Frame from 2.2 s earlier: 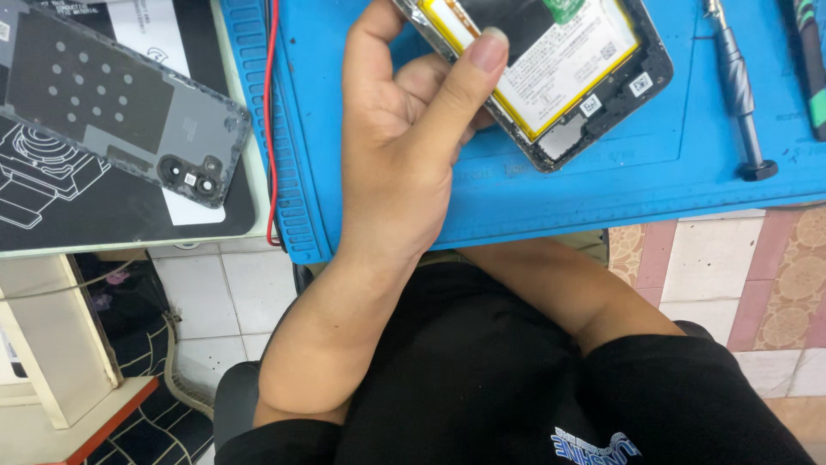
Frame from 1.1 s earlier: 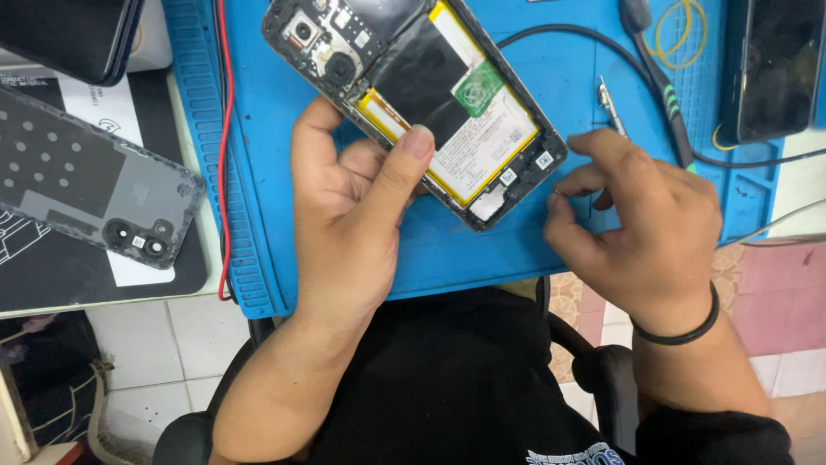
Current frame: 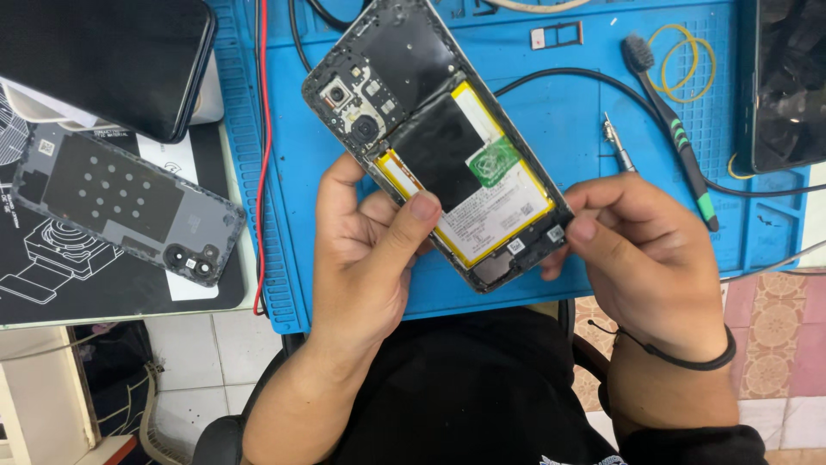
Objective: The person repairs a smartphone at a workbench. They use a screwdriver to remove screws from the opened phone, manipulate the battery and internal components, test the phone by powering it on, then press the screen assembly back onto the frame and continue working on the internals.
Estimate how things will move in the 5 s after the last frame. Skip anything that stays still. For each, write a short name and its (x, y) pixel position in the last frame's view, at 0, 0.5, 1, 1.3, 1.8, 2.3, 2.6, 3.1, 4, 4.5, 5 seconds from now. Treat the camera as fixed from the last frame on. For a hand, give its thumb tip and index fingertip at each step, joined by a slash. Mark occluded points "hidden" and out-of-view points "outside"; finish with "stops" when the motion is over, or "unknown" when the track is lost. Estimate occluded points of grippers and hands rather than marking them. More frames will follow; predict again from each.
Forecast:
smartphone with back cover removed: (436, 139) (453, 164) (478, 200) (516, 252) (510, 269) (511, 284) (523, 305) (500, 182) (458, 196) (421, 197) (440, 218)
left hand: (425, 204)/(393, 140) (416, 188)/(421, 125) (430, 196)/(447, 152) (466, 232)/(487, 191) (486, 248)/(513, 222) (498, 264)/(524, 248) (512, 287)/(535, 264) (462, 179)/(474, 131) (436, 179)/(422, 125) (403, 162)/(396, 124) (434, 182)/(420, 137)
right hand: (582, 224)/(565, 205) (555, 224)/(540, 248) (544, 209)/(551, 249) (666, 191)/(607, 227) (670, 176)/(630, 236) (604, 186)/(599, 230) (601, 192)/(599, 242) (569, 216)/(535, 153) (514, 258)/(429, 208) (457, 260)/(475, 221) (449, 217)/(522, 227)

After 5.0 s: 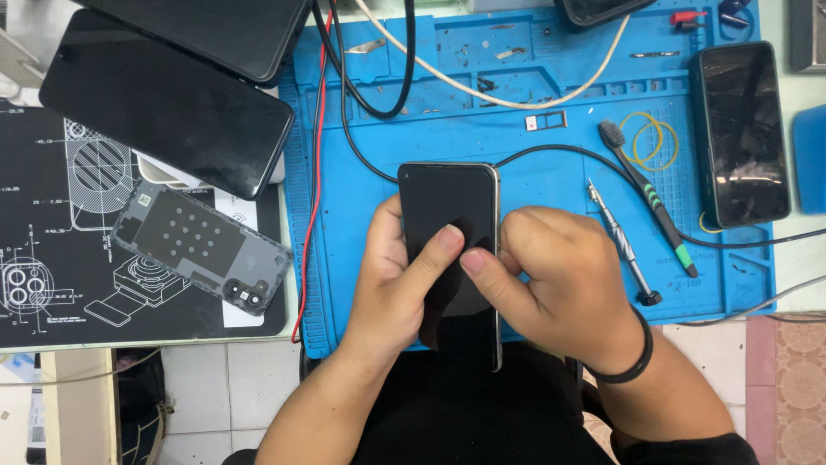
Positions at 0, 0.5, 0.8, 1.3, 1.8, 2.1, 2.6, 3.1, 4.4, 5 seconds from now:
smartphone with back cover removed: (454, 262) (435, 246) (425, 237) (417, 235) (449, 259) (453, 261) (453, 261) (452, 259) (437, 248) (395, 227)
left hand: (450, 233)/(438, 196) (430, 216)/(415, 181) (412, 210)/(402, 180) (407, 214)/(396, 179) (442, 232)/(434, 193) (452, 235)/(442, 196) (448, 235)/(441, 195) (449, 234)/(438, 193) (433, 224)/(416, 185) (367, 204)/(361, 177)
right hand: (462, 262)/(523, 271) (449, 280)/(510, 284) (447, 287)/(502, 292) (461, 303)/(495, 295) (505, 269)/(503, 256) (508, 270)/(510, 260) (507, 272)/(509, 261) (511, 272)/(512, 259) (456, 303)/(517, 310) (451, 330)/(512, 324)

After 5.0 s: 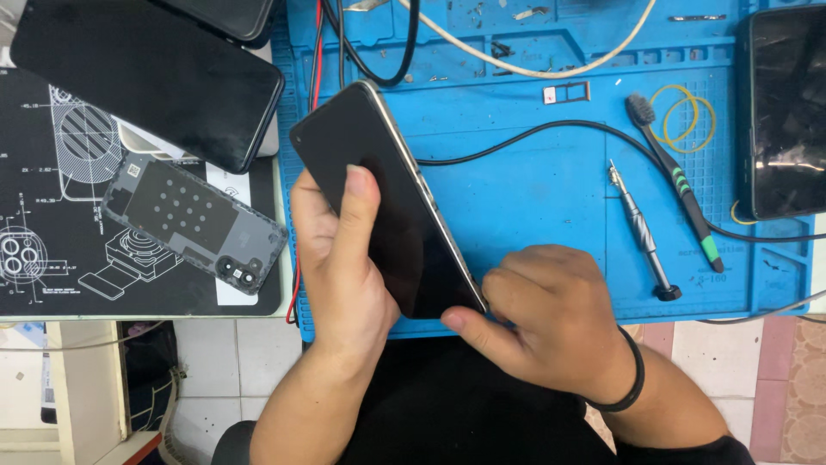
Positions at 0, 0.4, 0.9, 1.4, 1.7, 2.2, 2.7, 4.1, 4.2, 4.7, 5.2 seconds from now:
smartphone with back cover removed: (391, 207) (386, 204) (379, 204) (442, 239) (488, 278) (474, 256) (462, 264) (450, 267) (455, 265) (468, 268) (439, 243)
left hand: (360, 181)/(356, 152) (344, 176)/(343, 150) (327, 177)/(334, 151) (392, 243)/(437, 223) (465, 309)/(425, 265) (471, 290)/(453, 230) (474, 297)/(468, 249) (468, 295)/(451, 246) (455, 293)/(441, 234) (460, 294)/(448, 259) (448, 275)/(415, 225)
right hand: (448, 318)/(513, 314) (448, 321)/(508, 311) (444, 307)/(499, 299) (516, 289)/(557, 246) (490, 305)/(528, 265) (526, 288)/(555, 221) (511, 284)/(536, 246) (505, 282)/(513, 242) (505, 280)/(507, 241) (498, 274)/(487, 252) (477, 272)/(518, 215)

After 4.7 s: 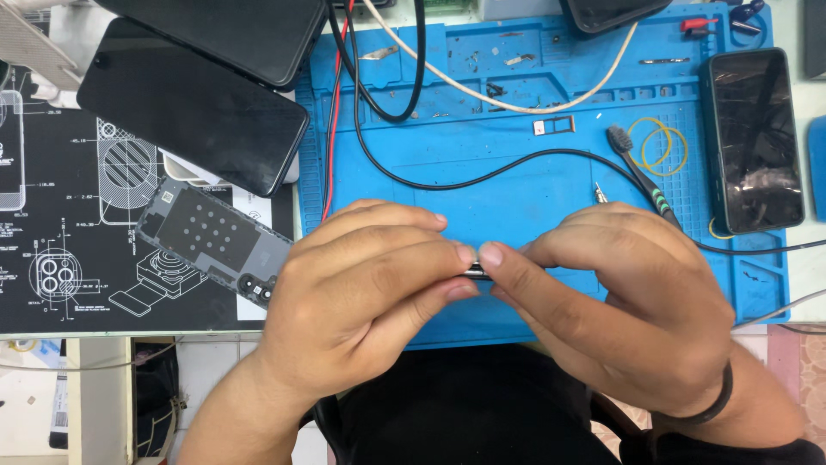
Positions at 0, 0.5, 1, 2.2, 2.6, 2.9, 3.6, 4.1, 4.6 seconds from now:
smartphone with back cover removed: (472, 271) (446, 252) (453, 259) (431, 251) (424, 241) (410, 231) (407, 250) (274, 312) (312, 319)
left hand: (466, 294)/(456, 262) (454, 281)/(425, 236) (467, 260)/(427, 190) (414, 209)/(374, 159) (392, 200)/(354, 161) (373, 196)/(335, 163) (381, 278)/(301, 206) (279, 332)/(186, 333) (311, 339)/(242, 334)
right hand: (499, 279)/(489, 256) (481, 279)/(515, 226) (474, 273)/(536, 270) (470, 326)/(541, 321) (478, 326)/(539, 314) (474, 322)/(533, 310) (501, 301)/(537, 277) (584, 246)/(585, 217) (561, 222)/(548, 195)

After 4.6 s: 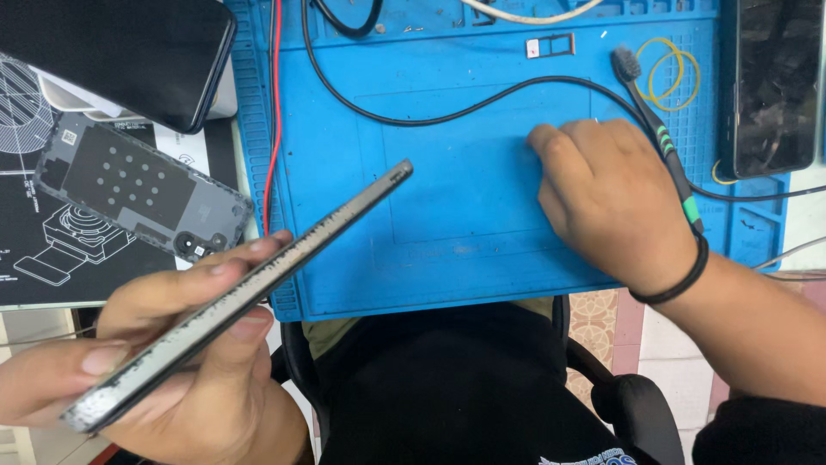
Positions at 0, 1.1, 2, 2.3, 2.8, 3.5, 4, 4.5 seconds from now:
smartphone with back cover removed: (258, 284) (312, 191) (502, 208) (475, 195) (476, 194) (497, 188) (514, 186) (504, 179)
left hand: (259, 307)/(166, 306) (322, 238)/(189, 227) (506, 262)/(462, 143) (515, 240)/(444, 118) (531, 253)/(462, 109) (549, 248)/(455, 98) (559, 250)/(449, 100) (555, 237)/(444, 96)
right hand: (548, 167)/(536, 134) (517, 177)/(521, 155) (541, 190)/(458, 182) (521, 209)/(489, 205) (542, 209)/(546, 180) (563, 210)/(571, 192) (576, 208)/(585, 192) (568, 204)/(573, 177)

